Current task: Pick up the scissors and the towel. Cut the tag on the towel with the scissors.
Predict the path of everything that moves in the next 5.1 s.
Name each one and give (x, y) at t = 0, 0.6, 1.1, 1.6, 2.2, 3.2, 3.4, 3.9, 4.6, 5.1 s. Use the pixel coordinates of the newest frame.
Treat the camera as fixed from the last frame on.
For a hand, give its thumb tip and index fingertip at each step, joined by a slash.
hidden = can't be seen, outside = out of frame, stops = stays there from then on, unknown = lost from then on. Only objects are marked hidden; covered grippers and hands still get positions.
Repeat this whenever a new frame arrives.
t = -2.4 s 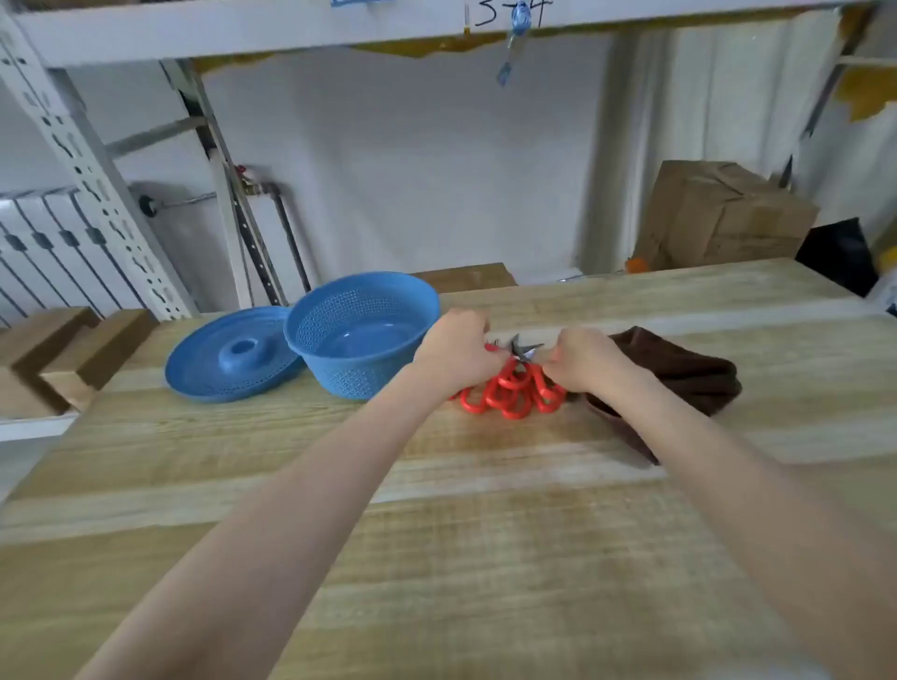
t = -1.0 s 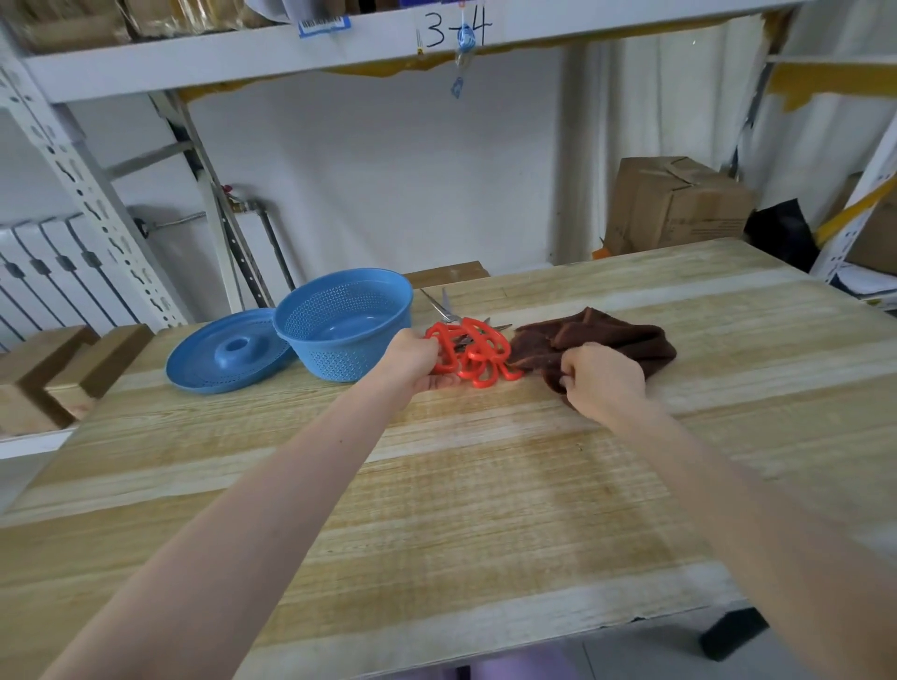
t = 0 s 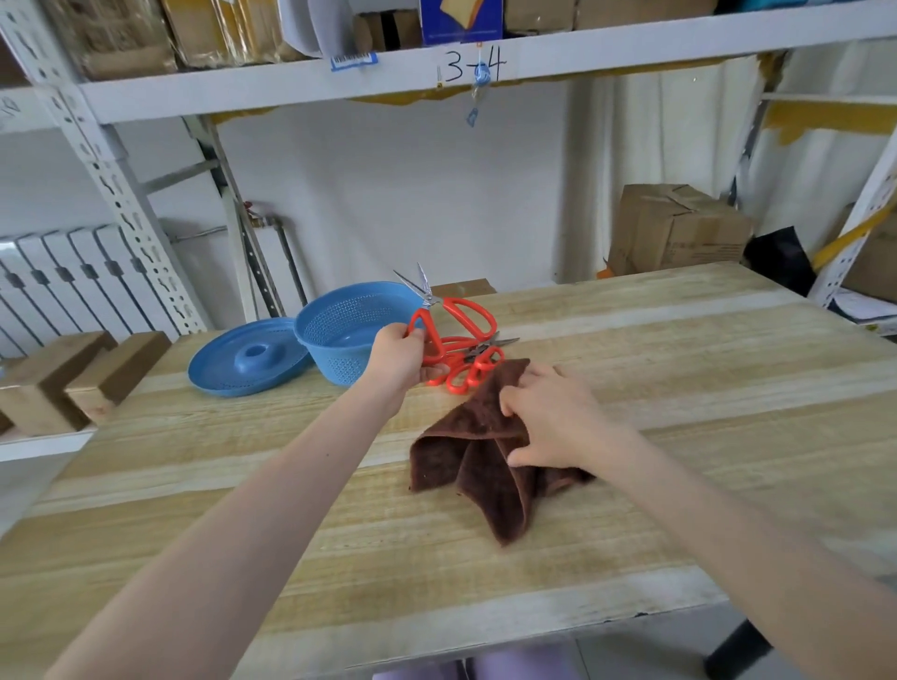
red-handled scissors: (443, 315) (446, 280) (459, 335) (486, 364) (487, 369) (505, 371) (504, 369) (511, 365) (512, 356) (506, 356)
brown towel: (491, 451) (616, 317) (558, 380) (560, 378) (561, 388) (561, 380) (568, 386) (578, 388) stops
left hand: (417, 332)/(429, 340) (421, 299)/(438, 308) (437, 355)/(451, 362) (470, 386)/(479, 392) (487, 396)/(477, 393) (500, 401)/(500, 397) (500, 400)/(502, 395) (504, 399)/(496, 393) (503, 390)/(500, 383) (497, 392)/(493, 387)
right hand: (511, 453)/(510, 421) (693, 208)/(673, 232) (503, 363)/(497, 354) (484, 361)/(478, 363) (507, 387)/(493, 386) (505, 361)/(497, 373) (517, 371)/(498, 379) (522, 363)/(506, 370) (513, 361)/(505, 370) (513, 346)/(501, 353)

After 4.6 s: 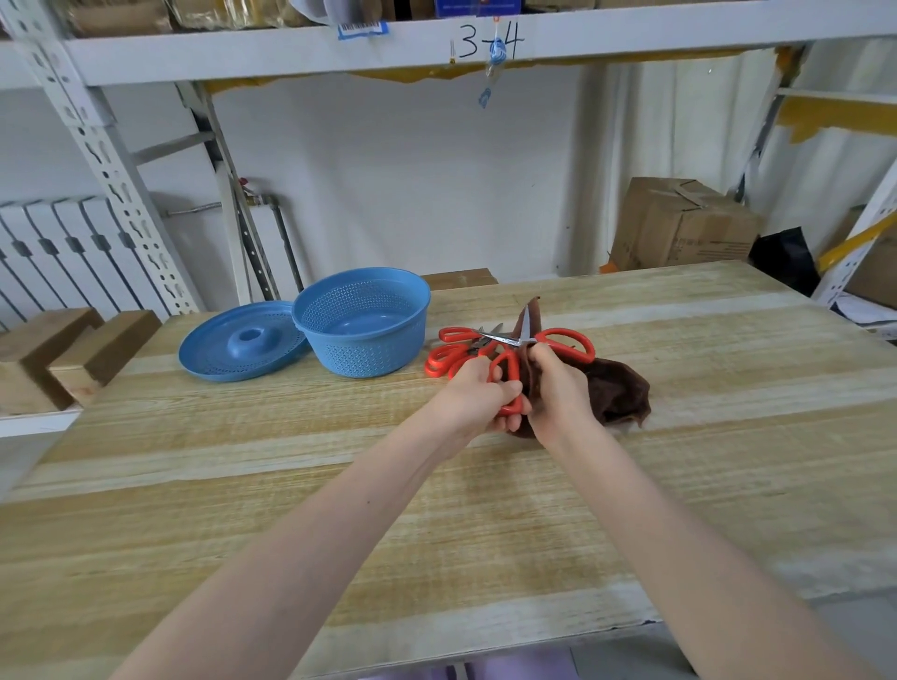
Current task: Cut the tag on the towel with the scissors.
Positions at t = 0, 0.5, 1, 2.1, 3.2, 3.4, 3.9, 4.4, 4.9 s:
red-handled scissors: (523, 351) (516, 351) (517, 350) (453, 318) (514, 338) (505, 330) (505, 347) (496, 341) (495, 342)
brown towel: (594, 386) (594, 386) (591, 389) (521, 409) (514, 413) (521, 407) (514, 408) (501, 404) (499, 412)
left hand: (512, 386)/(509, 379) (506, 387)/(502, 382) (501, 380)/(493, 373) (418, 286)/(453, 330) (490, 367)/(497, 360) (483, 359)/(489, 347) (471, 375)/(492, 368) (481, 368)/(489, 361) (472, 360)/(479, 356)
right hand: (522, 355)/(514, 364) (522, 339)/(509, 346) (516, 351)/(510, 346) (466, 319)/(450, 308) (498, 344)/(484, 348) (529, 344)/(501, 350) (522, 349)/(498, 352) (496, 348)/(484, 348) (490, 349)/(478, 352)

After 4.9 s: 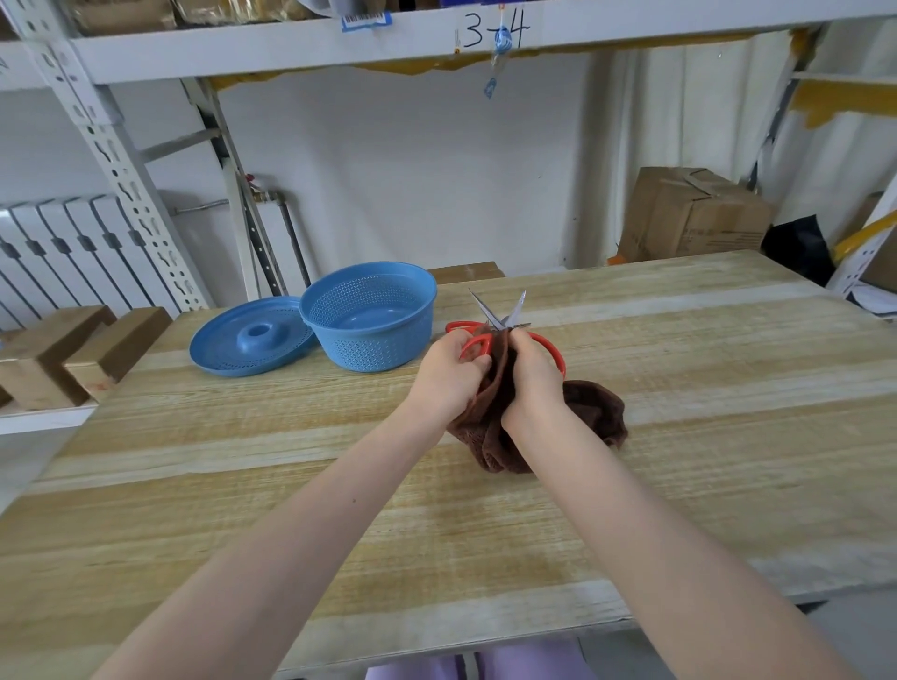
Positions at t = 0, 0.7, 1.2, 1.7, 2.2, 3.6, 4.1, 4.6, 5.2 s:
red-handled scissors: (502, 335) (457, 384) (477, 385) (470, 390) (471, 386) (477, 380) (457, 381) (453, 384) (474, 390)
brown towel: (506, 405) (513, 433) (510, 435) (507, 435) (518, 435) (518, 434) (499, 438) (515, 399) (507, 409)
left hand: (479, 354)/(486, 350) (440, 394)/(445, 395) (477, 387)/(451, 405) (471, 384)/(447, 411) (473, 384)/(446, 409) (476, 375)/(445, 397) (459, 372)/(423, 399) (455, 371)/(412, 397) (473, 384)/(441, 410)
right hand: (497, 342)/(485, 346) (461, 373)/(453, 387) (483, 375)/(473, 387) (475, 374)/(464, 383) (475, 368)/(468, 382) (484, 370)/(473, 383) (501, 393)/(516, 380) (534, 363)/(522, 362) (483, 383)/(463, 383)

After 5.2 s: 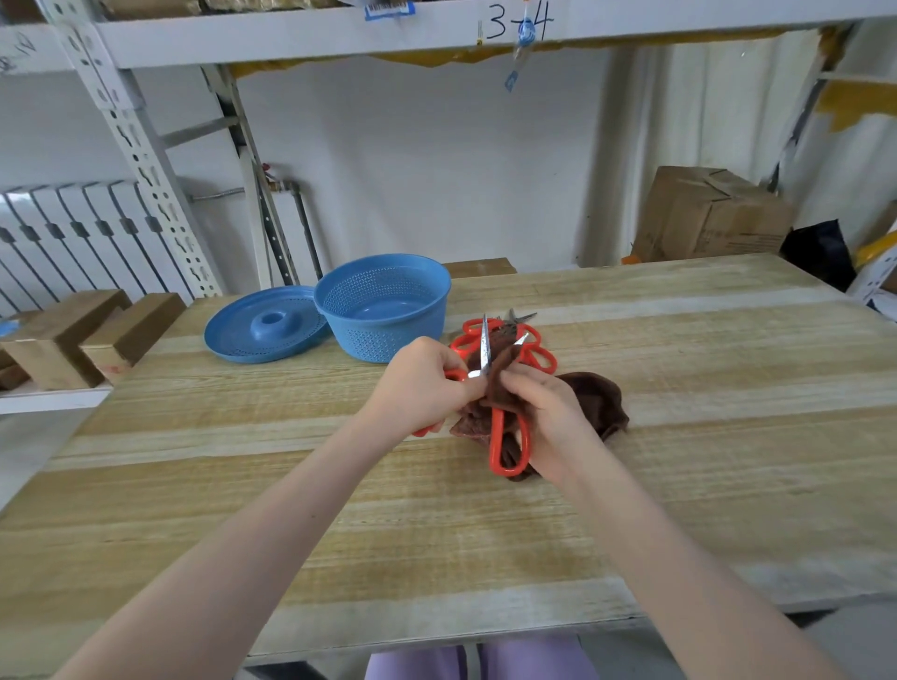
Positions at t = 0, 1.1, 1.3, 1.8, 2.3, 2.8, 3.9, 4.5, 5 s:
right hand: (496, 377)/(477, 376) (498, 354)/(498, 371) (501, 353)/(506, 370) (494, 357)/(491, 382) (496, 357)/(493, 379) (493, 357)/(488, 378) (486, 359)/(486, 384) (490, 354)/(479, 369) (496, 346)/(482, 361)

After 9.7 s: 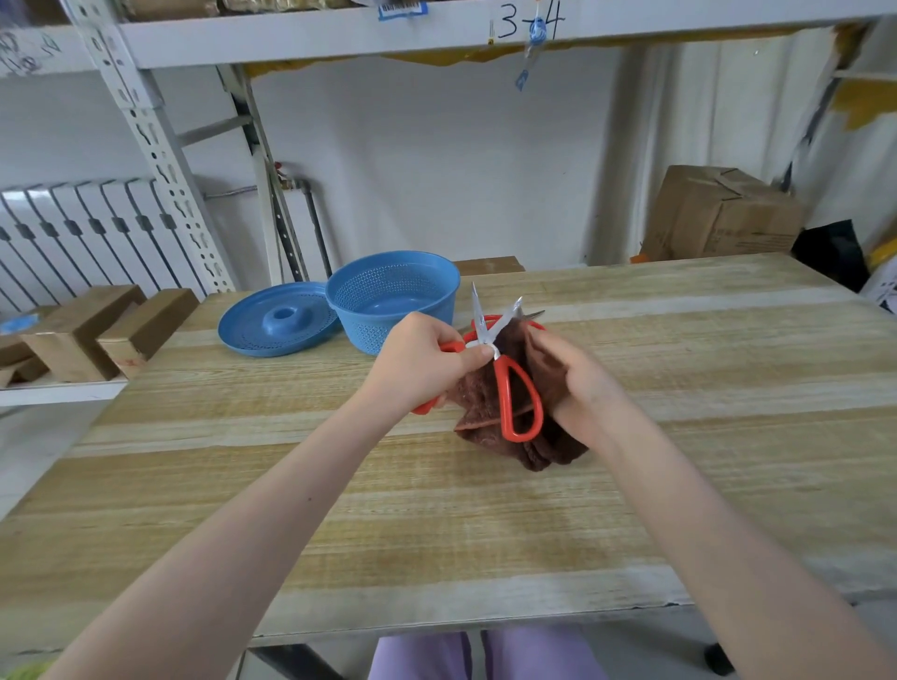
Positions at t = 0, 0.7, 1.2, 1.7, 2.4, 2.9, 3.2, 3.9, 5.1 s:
right hand: (514, 329)/(493, 337) (503, 323)/(499, 359) (494, 323)/(496, 362) (496, 334)/(484, 360) (490, 324)/(479, 353) (494, 342)/(471, 349) (489, 333)/(484, 350) (486, 336)/(475, 343) (486, 337)/(477, 347)

